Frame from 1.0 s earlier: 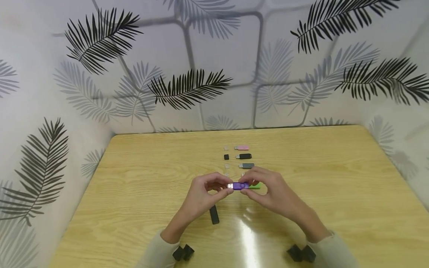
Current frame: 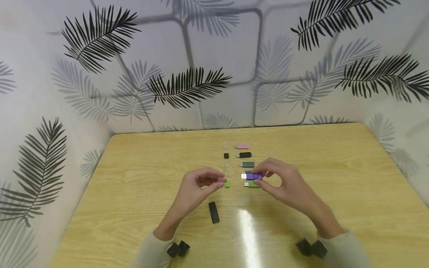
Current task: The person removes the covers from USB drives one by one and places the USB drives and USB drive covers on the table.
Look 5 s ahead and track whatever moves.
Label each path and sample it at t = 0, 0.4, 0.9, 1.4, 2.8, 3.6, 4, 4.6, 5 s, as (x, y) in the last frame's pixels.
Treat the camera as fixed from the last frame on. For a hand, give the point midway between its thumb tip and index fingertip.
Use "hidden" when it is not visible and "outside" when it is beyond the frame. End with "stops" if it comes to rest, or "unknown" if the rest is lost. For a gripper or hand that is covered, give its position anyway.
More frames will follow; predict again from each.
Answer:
purple USB drive: (253, 176) (252, 178) (255, 182) (255, 190) (255, 194) (255, 194) (255, 194) hidden hidden
clear USB cover: (225, 179) (224, 182) (226, 188) (225, 192) stops
black USB drive: (214, 214) (214, 214) (214, 214) (214, 214) (214, 214) (214, 214) (214, 214) (217, 213) (222, 211)
left hand: (224, 177) (225, 179) (228, 184) (227, 187) (227, 189) (219, 189) (216, 195) (216, 204) (219, 205)
right hand: (251, 175) (251, 176) (255, 181) (254, 187) (254, 190) (253, 187) (251, 189) (243, 195) (236, 198)

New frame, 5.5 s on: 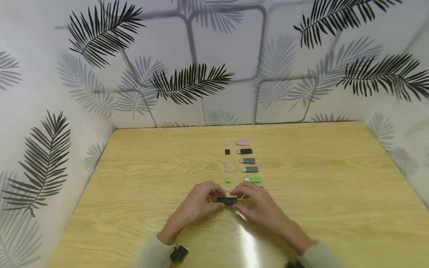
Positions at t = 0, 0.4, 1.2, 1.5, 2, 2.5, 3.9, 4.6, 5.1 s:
black USB drive: (229, 201) (234, 198) (241, 189) (242, 189) (244, 190) (244, 192) (271, 180) (267, 183) (261, 189)
black USB cover: (220, 200) (225, 197) (232, 188) (232, 189) (234, 189) (233, 192) (202, 177) (215, 182) (221, 188)
left hand: (225, 197) (230, 194) (236, 185) (237, 186) (238, 187) (237, 188) (210, 175) (218, 179) (224, 184)
right hand: (232, 196) (235, 195) (241, 187) (241, 188) (243, 188) (243, 190) (267, 180) (264, 182) (260, 186)

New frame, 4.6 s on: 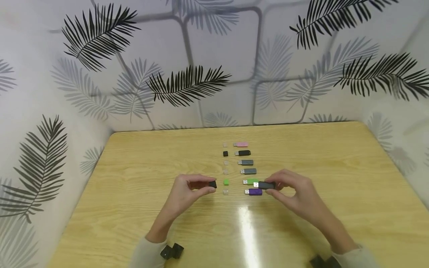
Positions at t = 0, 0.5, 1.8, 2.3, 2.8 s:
black USB drive: (265, 185) (259, 191) (255, 204) stops
black USB cover: (212, 185) (219, 190) (225, 202) stops
left hand: (216, 182) (222, 187) (228, 198) stops
right hand: (262, 184) (258, 188) (253, 199) stops

